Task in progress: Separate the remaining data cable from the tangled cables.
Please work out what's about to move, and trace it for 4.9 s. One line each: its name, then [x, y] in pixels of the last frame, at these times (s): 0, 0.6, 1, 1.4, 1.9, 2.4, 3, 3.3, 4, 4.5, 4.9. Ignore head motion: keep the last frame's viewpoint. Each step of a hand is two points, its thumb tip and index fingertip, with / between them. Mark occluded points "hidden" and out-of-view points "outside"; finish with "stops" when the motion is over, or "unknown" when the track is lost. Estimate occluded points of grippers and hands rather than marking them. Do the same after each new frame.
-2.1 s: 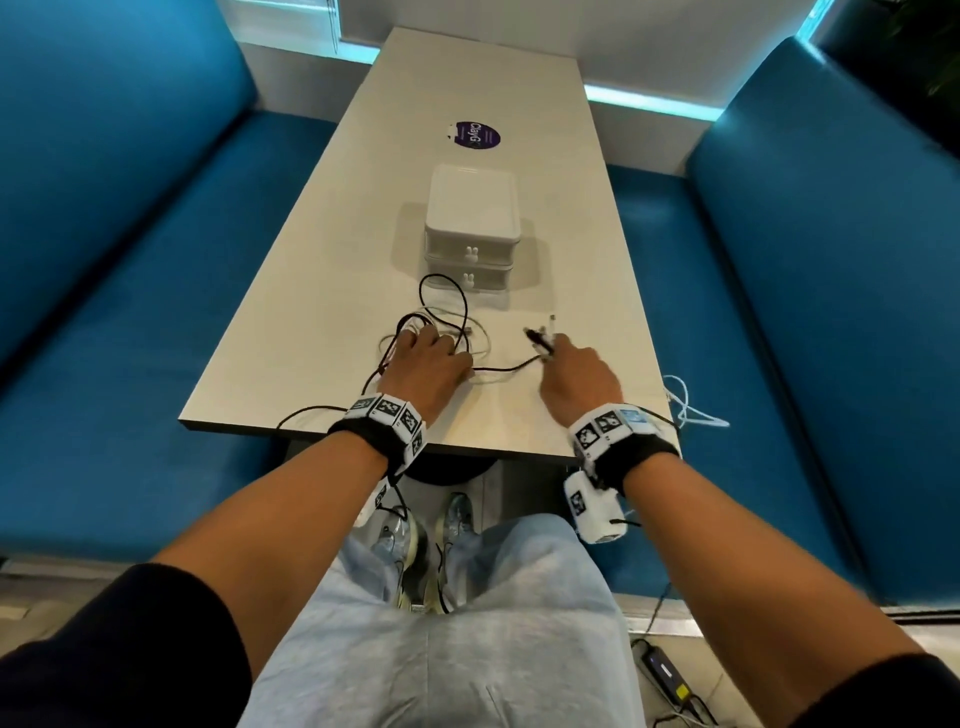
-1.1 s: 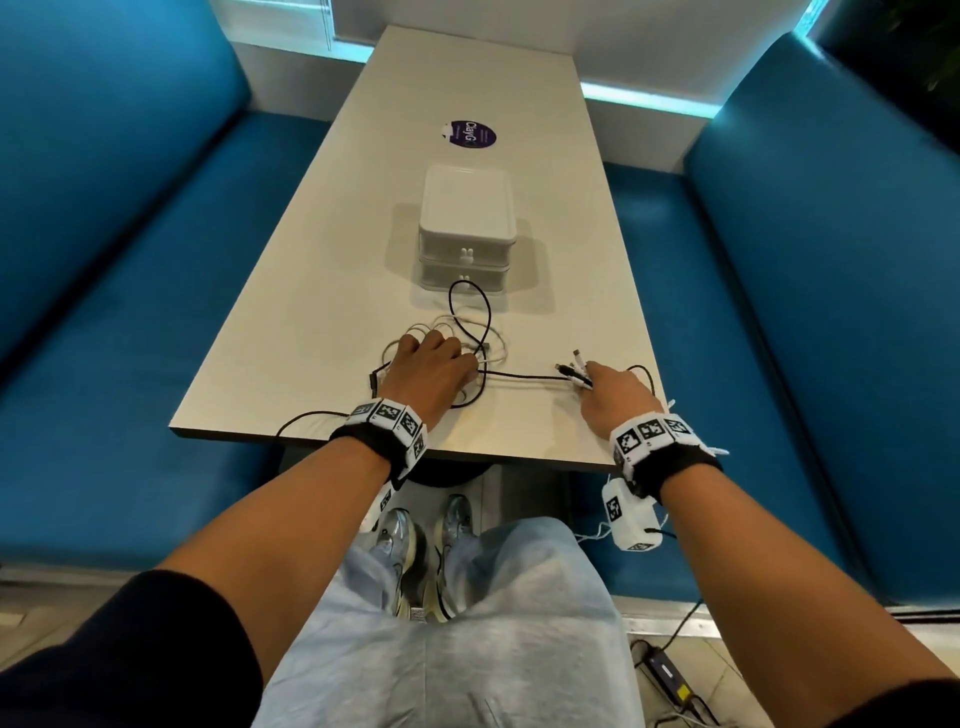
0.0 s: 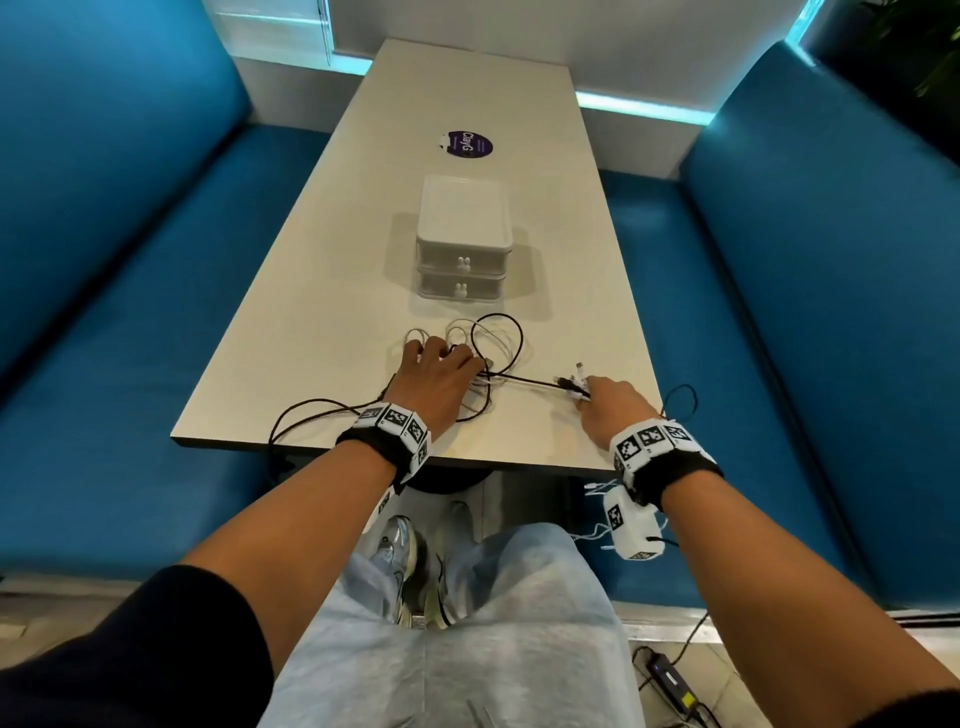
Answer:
bunch of black and white cables: [576, 386] [503, 377] [579, 369] [534, 362] [520, 367] [583, 370] [499, 382] [515, 375] [555, 358] [607, 354] [583, 381]
black data cable: [528, 381] [491, 378] [522, 369] [501, 364] [490, 368] [527, 363] [486, 383] [492, 373] [506, 361] [567, 341] [562, 365]
black data cable: [495, 360] [503, 338] [477, 357] [488, 355] [499, 353] [488, 359] [505, 351] [515, 352] [506, 376] [482, 357] [477, 353]
tangled white cable: [456, 338] [455, 340] [462, 358] [468, 359] [441, 342] [444, 353] [421, 349] [423, 343] [469, 374] [456, 358] [454, 346]
left hand: [441, 387]/[474, 366] [484, 389]/[475, 378] [446, 370]/[444, 364] [444, 385]/[454, 376] [447, 382]/[467, 366] [433, 384]/[450, 374] [454, 388]/[470, 378] [470, 375]/[462, 373] [458, 382]/[456, 358] [432, 378]/[435, 354] [438, 371]/[434, 342]
right hand: [584, 397]/[587, 400] [519, 386]/[520, 372] [603, 383]/[599, 373] [552, 376]/[548, 344] [532, 382]/[527, 356] [594, 382]/[592, 374] [511, 391]/[501, 362] [538, 378]/[523, 354] [577, 372]/[574, 360] [635, 373]/[634, 366] [614, 393]/[602, 363]

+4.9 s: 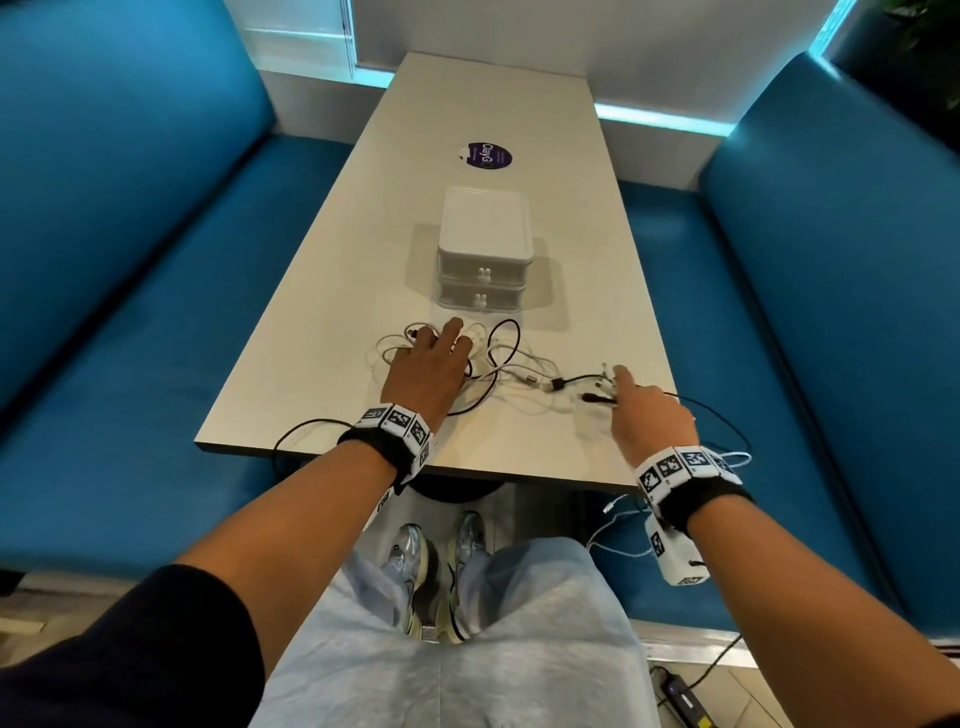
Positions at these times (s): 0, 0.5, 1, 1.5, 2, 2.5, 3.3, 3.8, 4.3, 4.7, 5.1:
bunch of black and white cables: [603, 393] [565, 402] [604, 385] [588, 367] [543, 392] [516, 413] [551, 400] [565, 388] [548, 403] [546, 410] [546, 411]
black data cable: [582, 377] [592, 366] [606, 364] hidden hidden hidden hidden hidden hidden hidden hidden
tangled white cable: [474, 356] [472, 351] [474, 356] [477, 352] [481, 365] [452, 375] [473, 363] [488, 348] [484, 339] stops
left hand: [458, 381]/[454, 352] [460, 392]/[461, 358] [456, 395]/[458, 364] [451, 378]/[460, 350] [441, 350]/[469, 317] [402, 408]/[435, 377] [446, 360]/[428, 372] [452, 364]/[471, 330] [352, 437]/[348, 418] [407, 431]/[408, 413] [429, 392]/[423, 408]
right hand: [635, 407]/[623, 375] [597, 407]/[561, 366] [629, 395]/[628, 379] [590, 385]/[586, 388] [543, 407]/[541, 414] [522, 428]/[512, 443] [550, 415]/[536, 427] [566, 400]/[548, 412] [547, 419]/[536, 431] [545, 424]/[538, 436] [546, 424]/[535, 441]

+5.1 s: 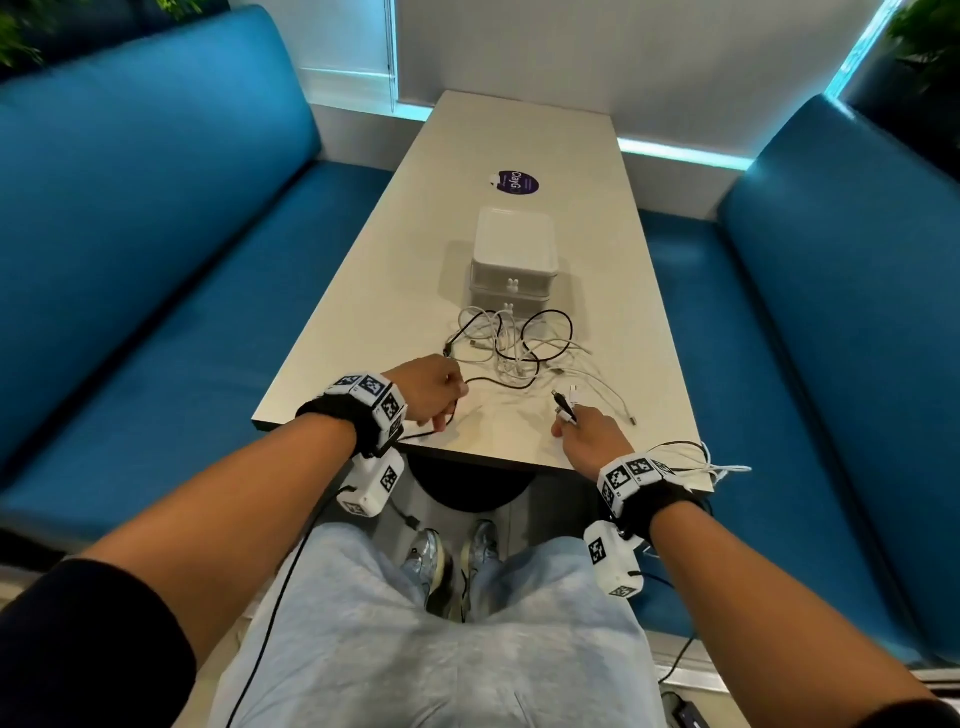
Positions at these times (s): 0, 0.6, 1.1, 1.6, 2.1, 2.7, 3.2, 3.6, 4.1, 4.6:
bunch of black and white cables: [566, 408] [574, 406] [554, 416] [546, 420] [549, 409] [591, 377] [559, 387] [606, 389] [567, 376] [549, 421]
left hand: [461, 385]/[455, 399] [471, 355]/[479, 351] [488, 419]/[506, 386] [476, 397]/[470, 343] [503, 399]/[529, 354] [516, 415]/[505, 424] [552, 424]/[545, 434] [507, 418]/[494, 427] [547, 439]/[539, 432] [522, 426]/[506, 432]
right hand: [565, 420]/[555, 435] [570, 418]/[556, 437] [554, 429]/[546, 446] [528, 433]/[542, 445] [533, 430]/[545, 435] [579, 386]/[572, 401] [557, 398]/[557, 416] [611, 404]/[611, 405] [559, 380]/[553, 402] [539, 424]/[553, 451]

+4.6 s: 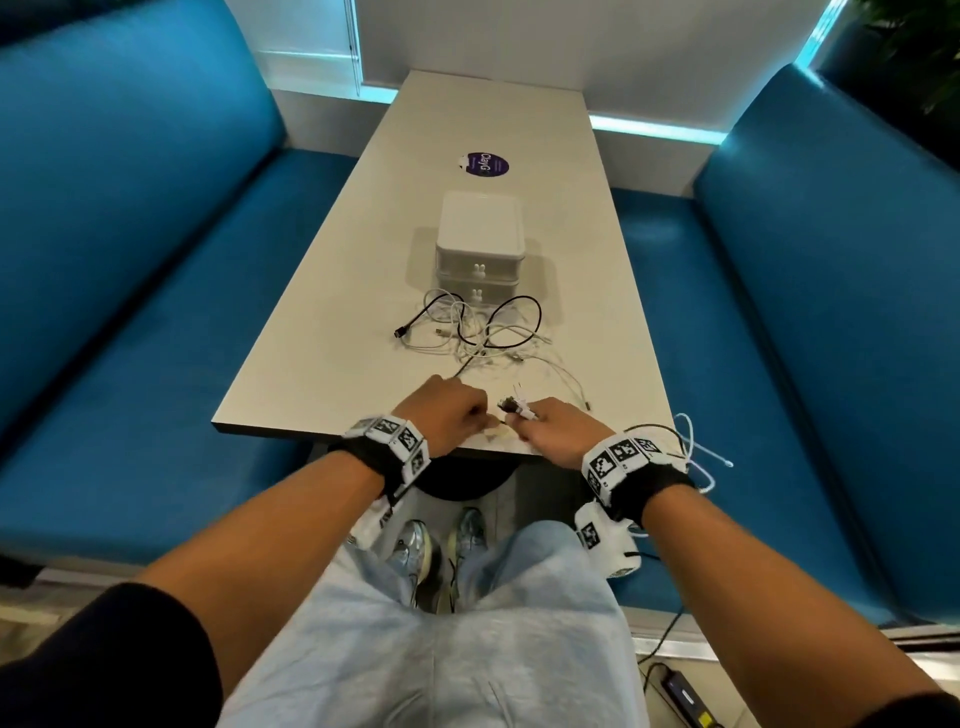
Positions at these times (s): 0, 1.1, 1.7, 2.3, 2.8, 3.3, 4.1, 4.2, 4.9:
bunch of black and white cables: [518, 408] [533, 386] [529, 375] [586, 378] [567, 377] [528, 375] [536, 363] [530, 369] [559, 373]
black data cable: [485, 344] [452, 342] [480, 344] [536, 384] [527, 381] [619, 375] [608, 369] [607, 367] [618, 366]
white data cable: hidden hidden [494, 446] [472, 428] [463, 428] [476, 444] [489, 432] [489, 430] [433, 339]
tangled white cable: [475, 329] [414, 329] [423, 326] [425, 319] [425, 323] [421, 337] [414, 337] [414, 335] [401, 326]
left hand: [492, 415]/[477, 421] [494, 387]/[481, 392] [518, 379]/[506, 381] [496, 372]/[489, 384] [495, 374]/[478, 383] [509, 381]/[501, 392] stops
right hand: [508, 412]/[523, 439] [542, 400]/[540, 403] [533, 386]/[533, 385] [602, 394]/[595, 389] [565, 388]/[569, 388] [540, 391]/[537, 382] [546, 384]/[545, 351] [539, 390]/[535, 369] [561, 390]/[563, 378]

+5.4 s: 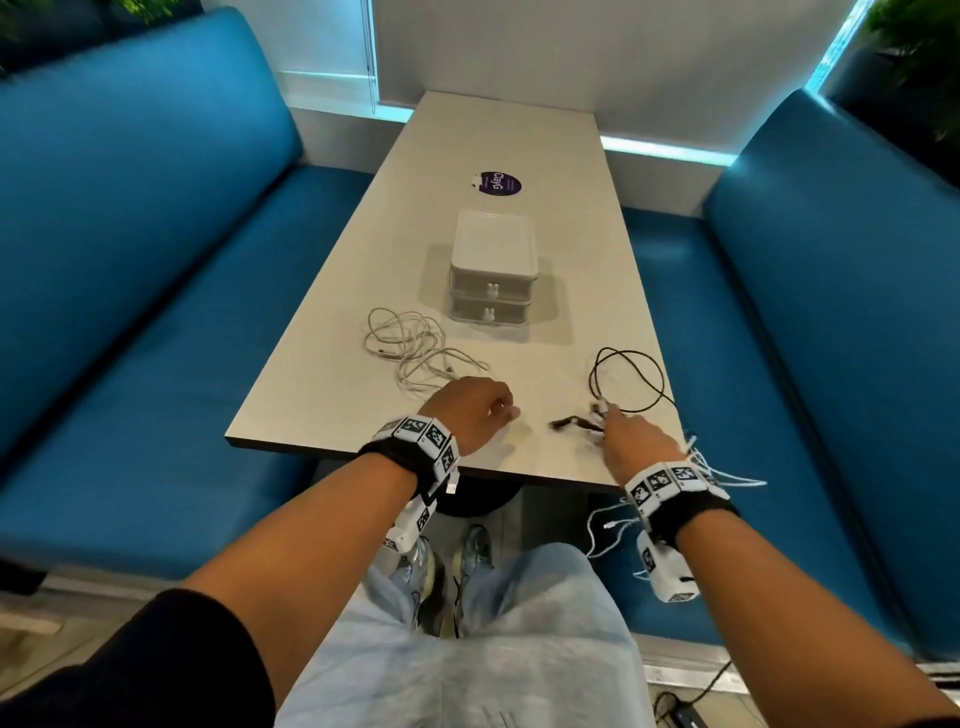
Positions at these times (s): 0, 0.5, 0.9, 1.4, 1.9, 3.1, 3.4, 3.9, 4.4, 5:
bunch of black and white cables: [595, 419] [592, 396] [571, 403] [561, 394] [559, 395] [506, 409] [506, 407] [526, 386] [575, 372] [530, 373]
black data cable: [626, 381] [689, 409] [693, 409] [690, 406] [689, 404] [689, 401] [688, 393] [687, 388] [684, 398] [640, 407]
white data cable: [447, 359] [464, 410] [457, 405] [465, 419] [460, 443] [478, 415] [480, 402] [502, 398] [527, 398] [509, 411]
tangled white cable: [411, 344] [409, 338] [439, 355] [454, 363] [449, 371] [390, 390] [392, 387] [416, 389] [415, 383] [431, 384]
left hand: [517, 408]/[505, 412] [446, 382]/[454, 375] [425, 337]/[429, 328] [441, 360]/[455, 346] [436, 356]/[444, 357] [490, 428]/[457, 397] [464, 412]/[458, 398] [493, 412]/[486, 394] [488, 423]/[480, 400] [500, 417]/[496, 408]
right hand: [611, 433]/[609, 415] [602, 412]/[595, 411] [570, 415]/[559, 435] [559, 403]/[550, 423] [555, 404]/[547, 425] [499, 421]/[503, 433] [489, 435]/[499, 430] [505, 391]/[511, 398] [560, 382]/[563, 396] [520, 384]/[508, 391]

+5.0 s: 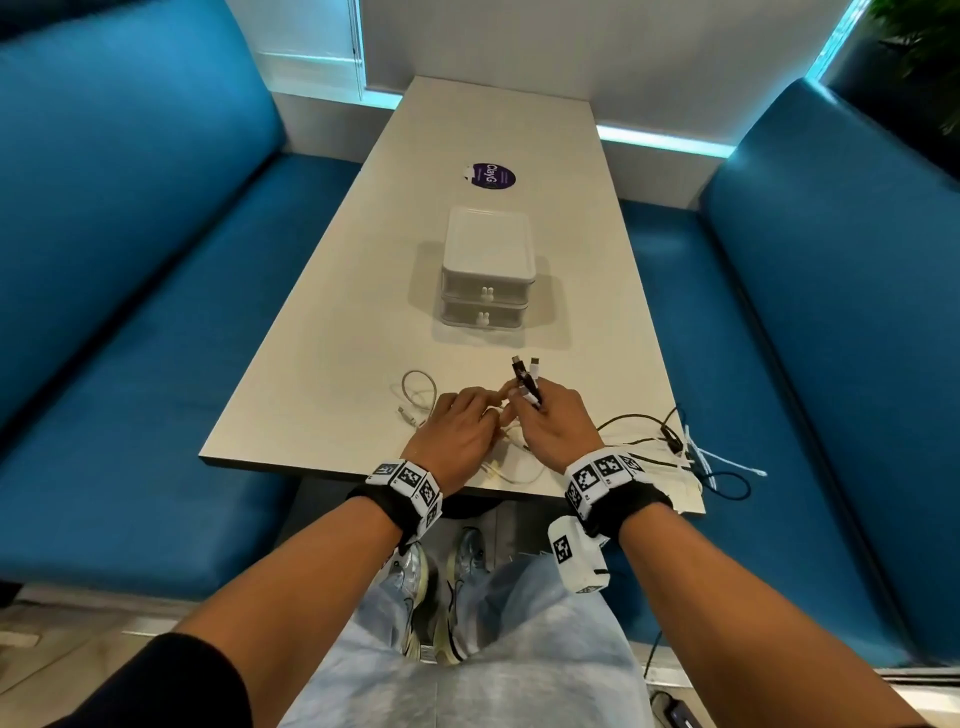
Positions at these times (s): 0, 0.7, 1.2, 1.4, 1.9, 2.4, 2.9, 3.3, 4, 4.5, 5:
bunch of black and white cables: [528, 386] [525, 395] [626, 393] [598, 389] [529, 410] [612, 400] [533, 404] [565, 387] [556, 393] [603, 402] [663, 399]
white data cable: [506, 425] [507, 426] [563, 434] [555, 419] [503, 422] [552, 410] [511, 418] [525, 400] [531, 420] [549, 399] [600, 408]
tangled white cable: [422, 396] [421, 396] [414, 401] [413, 400] [412, 397] [487, 419] [474, 397] [483, 411] [495, 418] [488, 394] [474, 379]
left hand: [495, 430]/[491, 419] [495, 428]/[485, 423] [490, 431]/[477, 424] [487, 428]/[476, 423] [486, 435]/[478, 426] [484, 418]/[474, 420] [472, 436]/[483, 428] [472, 424]/[464, 421] [468, 412]/[473, 407] [470, 410]/[461, 411] [450, 370]/[447, 365]
right hand: [517, 397]/[504, 404] [532, 419]/[520, 435] [633, 414]/[636, 414] [602, 409]/[592, 411] [531, 428]/[524, 421] [617, 417]/[618, 418] [535, 424]/[531, 410] [568, 404]/[565, 393] [555, 410]/[553, 396] [620, 423]/[609, 418] [681, 422]/[679, 427]

